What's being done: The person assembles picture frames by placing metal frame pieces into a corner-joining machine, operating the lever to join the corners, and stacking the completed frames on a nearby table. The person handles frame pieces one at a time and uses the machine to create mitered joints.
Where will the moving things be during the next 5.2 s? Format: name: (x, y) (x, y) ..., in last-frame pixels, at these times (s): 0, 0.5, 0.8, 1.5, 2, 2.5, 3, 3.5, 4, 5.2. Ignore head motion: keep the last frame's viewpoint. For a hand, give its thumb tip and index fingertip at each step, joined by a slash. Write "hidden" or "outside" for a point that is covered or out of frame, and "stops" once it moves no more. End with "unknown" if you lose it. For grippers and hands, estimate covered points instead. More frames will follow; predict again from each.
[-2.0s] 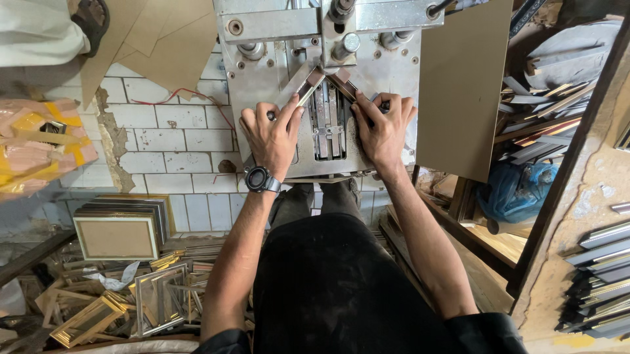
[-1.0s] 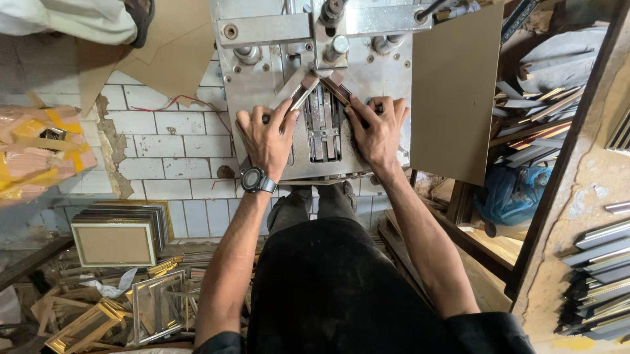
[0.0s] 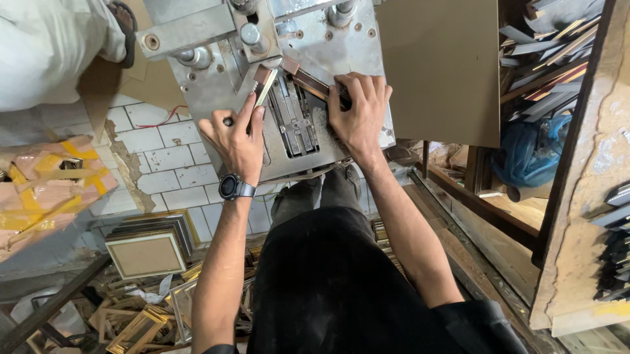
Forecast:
short brown and silver frame strip: (262, 91) (261, 88) (262, 83) (270, 96) (270, 95) (270, 96) (269, 95) (262, 101) (253, 102) (254, 106)
long brown and silver frame strip: (317, 88) (316, 87) (317, 83) (313, 101) (311, 103) (314, 104) (314, 102) (317, 103) (324, 111) (324, 111)
left hand: (262, 109)/(253, 95) (261, 109)/(253, 94) (261, 108)/(254, 92) (268, 117)/(262, 103) (267, 116)/(260, 101) (268, 116)/(262, 102) (268, 115)/(260, 101) (262, 120)/(255, 106) (256, 118)/(248, 101) (256, 121)/(244, 102)
right hand: (334, 87)/(340, 79) (335, 85)/(340, 83) (335, 87)/(340, 85) (346, 98)/(349, 89) (348, 102)/(350, 89) (343, 95)/(348, 90) (341, 95)/(347, 90) (335, 107)/(324, 86) outside outside

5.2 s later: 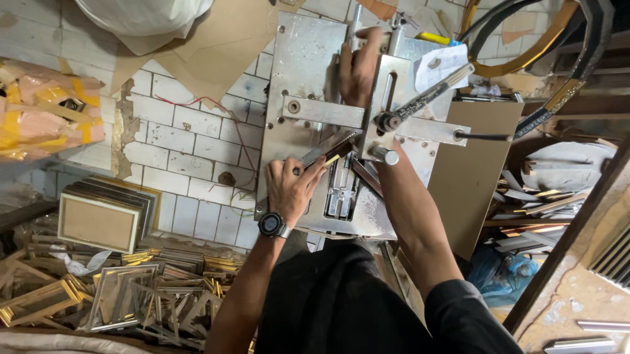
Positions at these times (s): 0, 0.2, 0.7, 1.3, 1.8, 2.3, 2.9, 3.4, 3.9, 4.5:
short brown and silver frame strip: (329, 159) (328, 159) (336, 156) (343, 158) (343, 163) (344, 162) (341, 158) (341, 160) (368, 219) (364, 278)
long brown and silver frame strip: (367, 178) (367, 178) (367, 178) (380, 164) (378, 168) (378, 165) (370, 159) (360, 156) (392, 202) (393, 262)
left hand: (322, 171)/(324, 154) (321, 171)/(325, 154) (331, 173)/(332, 160) (335, 175)/(337, 163) (336, 176)/(338, 163) (334, 176)/(334, 165) (326, 171)/(327, 164) (325, 175)/(328, 166) (358, 240)/(351, 210) (382, 284)/(391, 266)
right hand: (347, 42)/(356, 36) (353, 44)/(362, 35) (395, 147)/(391, 127) (390, 188)/(395, 178) (390, 188)/(389, 175) (387, 190)/(388, 177) (381, 185)/(391, 174) (385, 187)/(395, 170) (418, 244)/(433, 235) (413, 292)/(431, 288)

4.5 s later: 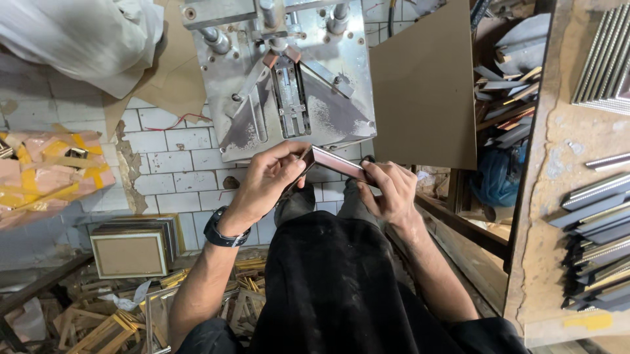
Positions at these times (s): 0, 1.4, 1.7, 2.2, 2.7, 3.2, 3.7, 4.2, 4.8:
short brown and silver frame strip: (297, 172) (581, 173) (597, 165) (538, 191) (308, 149) (270, 105) stops
long brown and silver frame strip: (343, 165) (601, 200) (627, 182) (599, 201) (311, 201) (287, 172) (287, 166) (291, 165) (289, 170)
L-shaped brown and silver half frame: (610, 160) (610, 160) (610, 160) (573, 170) outside (338, 127) (338, 116) stops
left hand: (305, 163)/(315, 149) (576, 185)/(575, 165) (576, 195)/(603, 174) (579, 185)/(593, 177) (306, 161)/(300, 149) (273, 118)/(262, 109) (277, 114)/(269, 104) (278, 110)/(270, 102) (277, 108)/(269, 105)
right hand: (360, 177)/(367, 161) outside outside (625, 177)/outside outside (338, 134)/(330, 117) (321, 108)/(319, 96) stops

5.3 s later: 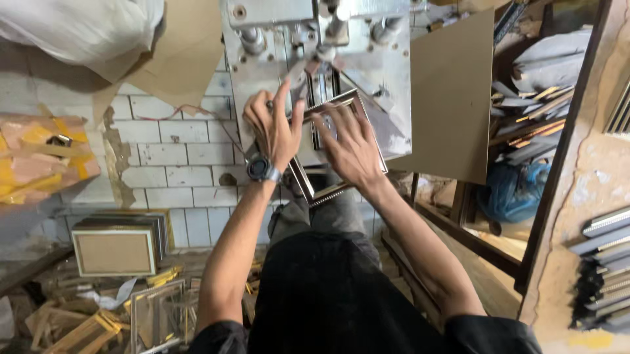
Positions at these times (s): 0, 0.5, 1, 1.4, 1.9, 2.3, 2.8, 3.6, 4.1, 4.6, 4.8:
short brown and silver frame strip: (333, 102) (370, 171) (358, 152) (359, 143) (357, 143) (360, 156) (351, 175) hidden hidden hidden hidden
long brown and silver frame strip: (298, 175) (358, 106) (354, 83) (366, 89) (367, 89) (365, 90) (382, 104) hidden hidden hidden hidden
L-shaped brown and silver half frame: (340, 191) (295, 140) (299, 155) (301, 161) (301, 162) (302, 167) (281, 117) outside (576, 95) (567, 107) (550, 107)
stack of finished picture frames: (620, 110) (620, 110) (620, 110) (620, 110) (620, 110) (620, 110) (620, 110) (620, 110) (620, 110) (622, 104) (620, 95)
left hand: (303, 98)/(285, 75) (305, 162)/(289, 144) (309, 101)/(306, 86) (309, 103)/(307, 89) (309, 102)/(307, 88) (311, 108)/(307, 96) (308, 149)/(278, 146) (490, 193)/(497, 170) (562, 197)/(575, 173) outside/(624, 61) outside/(623, 58)
right hand: (331, 132)/(318, 107) (377, 142)/(386, 144) (361, 101)/(364, 86) (361, 105)/(360, 89) (363, 104)/(361, 89) (367, 108)/(365, 95) (376, 136)/(373, 115) outside outside outside outside

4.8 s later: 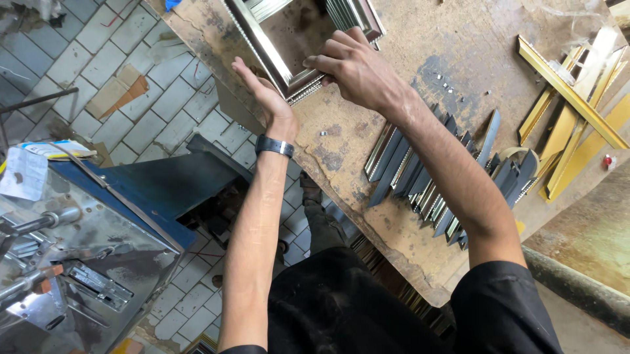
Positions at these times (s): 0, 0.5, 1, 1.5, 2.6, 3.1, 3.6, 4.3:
short brown and silver frame strip: hidden (407, 141) (420, 129) (350, 154) (68, 301) (71, 300) (71, 310) (84, 314)
long brown and silver frame strip: hidden hidden (494, 193) (546, 130) (43, 308) (52, 298) (53, 307) (51, 326)
left hand: (239, 72)/(236, 62) (395, 168)/(378, 144) (422, 160)/(414, 147) (361, 182)/(362, 163) (86, 310)/(68, 309) (90, 307)/(70, 306) (87, 314)/(67, 314) (85, 346)/(78, 346)
right hand: (324, 76)/(313, 61) (485, 122)/(487, 109) (487, 177)/(511, 169) (548, 174)/(547, 165) (113, 271)/(100, 268) (115, 267)/(100, 265) (115, 270)/(94, 272) (178, 239)/(167, 233)

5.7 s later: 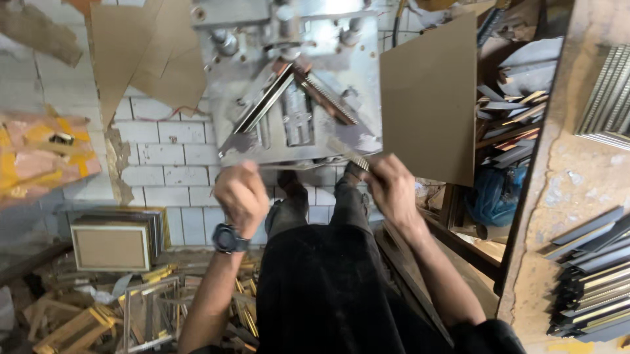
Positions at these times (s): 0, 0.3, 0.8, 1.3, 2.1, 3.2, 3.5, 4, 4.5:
short brown and silver frame strip: (264, 100) (252, 107) (274, 143) (271, 141) (271, 141) (281, 137) (263, 112) (269, 79) (269, 81)
long brown and silver frame strip: (327, 98) (298, 85) (320, 139) (320, 136) (320, 136) (324, 161) (250, 189) (272, 147) (273, 147)
short brown and silver frame strip: hidden (246, 115) (269, 92) (273, 84) (276, 85) (287, 107) (316, 157) (314, 144) (314, 145)
long brown and silver frame strip: (352, 157) (311, 79) (333, 100) (318, 84) (319, 82) (333, 104) (319, 86) (313, 77) (314, 79)
left hand: (263, 167)/(248, 160) (235, 155)/(228, 138) (263, 123)/(259, 112) (268, 106)/(264, 89) (272, 106)/(268, 93) (310, 152)/(313, 139) (251, 133)/(250, 123) (268, 94)/(260, 82) (267, 96)/(262, 86)
right hand: (363, 172)/(366, 159) (325, 105)/(311, 82) (351, 132)/(346, 120) (325, 100)/(321, 85) (325, 96)/(325, 84) (324, 114)/(322, 97) (335, 115)/(333, 93) (320, 91)/(317, 77) (316, 90)/(315, 79)

